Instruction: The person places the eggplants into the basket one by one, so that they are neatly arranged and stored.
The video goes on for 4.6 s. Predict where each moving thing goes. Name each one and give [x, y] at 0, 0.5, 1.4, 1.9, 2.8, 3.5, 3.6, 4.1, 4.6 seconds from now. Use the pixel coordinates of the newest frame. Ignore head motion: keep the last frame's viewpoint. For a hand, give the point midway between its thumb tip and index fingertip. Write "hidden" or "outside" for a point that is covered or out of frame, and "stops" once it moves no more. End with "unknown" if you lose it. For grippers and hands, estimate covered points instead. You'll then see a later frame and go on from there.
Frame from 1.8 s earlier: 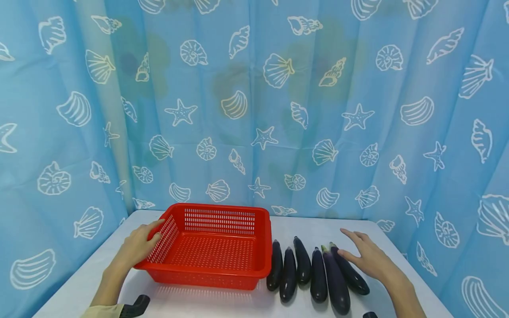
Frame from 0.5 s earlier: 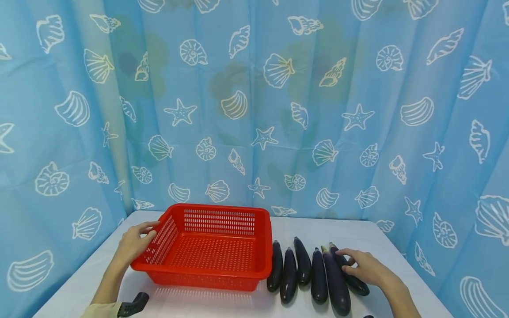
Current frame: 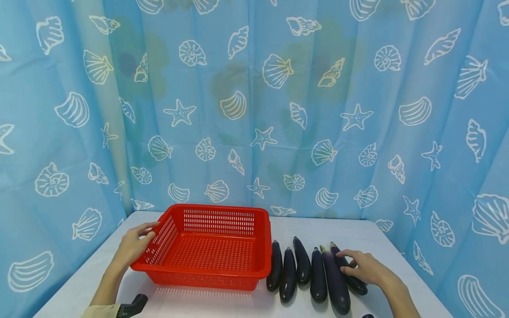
slender dark eggplant: [349, 272] [349, 273] [349, 272] [349, 271] [348, 265] [344, 258] [343, 257] [338, 255] [328, 251]
right hand: [338, 259] [339, 259] [340, 259] [340, 258] [341, 253] [337, 246] [337, 245] [333, 243] [325, 239]

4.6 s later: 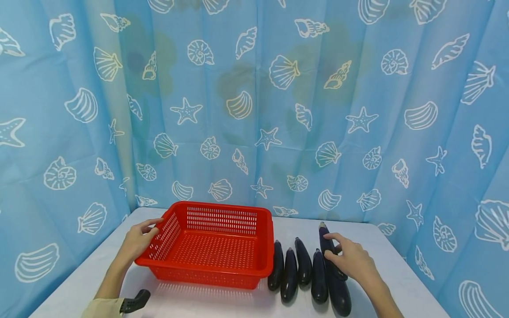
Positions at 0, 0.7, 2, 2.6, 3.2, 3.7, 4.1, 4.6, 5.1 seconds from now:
slender dark eggplant: [330, 253] [319, 250] [290, 244] [276, 236] [268, 234] [260, 233] [255, 234] [250, 236] [244, 239]
right hand: [327, 241] [317, 241] [288, 234] [276, 228] [267, 224] [260, 223] [254, 225] [249, 226] [244, 230]

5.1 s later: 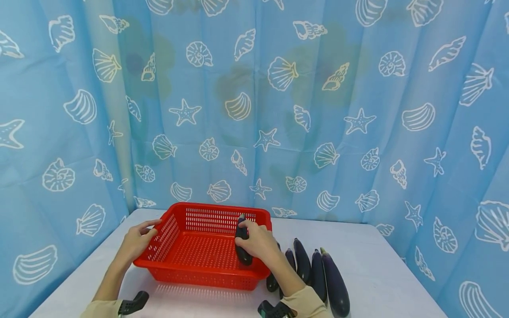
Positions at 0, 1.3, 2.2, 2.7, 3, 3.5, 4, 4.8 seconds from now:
slender dark eggplant: [243, 240] [232, 250] [226, 254] [224, 254] [222, 255] [219, 255] stops
right hand: [243, 231] [233, 241] [226, 247] [224, 249] [222, 249] [220, 251] stops

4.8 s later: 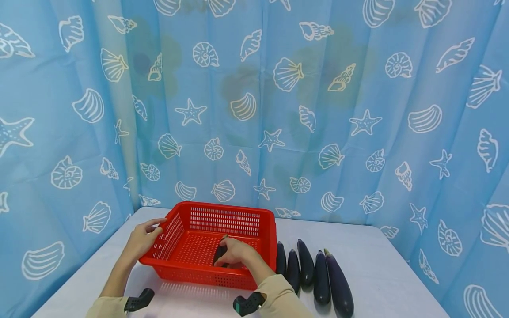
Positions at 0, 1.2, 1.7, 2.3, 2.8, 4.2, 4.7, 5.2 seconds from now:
right hand: [223, 251] [226, 248] [231, 245] [244, 238] [256, 233] [299, 242] [317, 242] [326, 248]

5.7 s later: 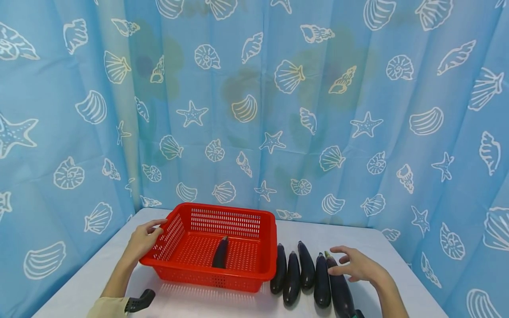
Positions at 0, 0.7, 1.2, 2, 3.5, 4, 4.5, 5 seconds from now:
large purple eggplant with green stem: [340, 286] [340, 286] [339, 286] [340, 287] [343, 284] [343, 282] [342, 275] [340, 270]
right hand: [330, 255] [332, 264] [332, 266] [332, 266] [335, 262] [336, 261] [336, 255] [335, 249]

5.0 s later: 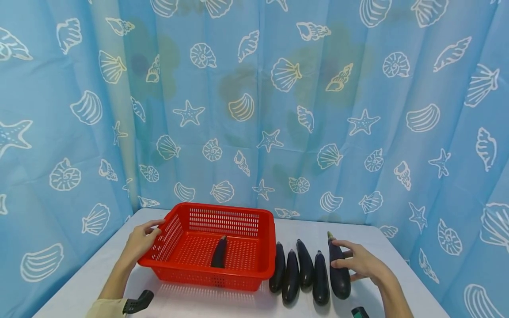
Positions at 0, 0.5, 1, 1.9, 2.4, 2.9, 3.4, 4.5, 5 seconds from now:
large purple eggplant with green stem: [338, 268] [335, 264] [332, 260] [325, 258] [320, 257] [312, 253] [307, 249] [290, 240] [281, 240]
right hand: [333, 247] [331, 244] [329, 241] [322, 239] [316, 238] [309, 235] [304, 231] [288, 224] [279, 224]

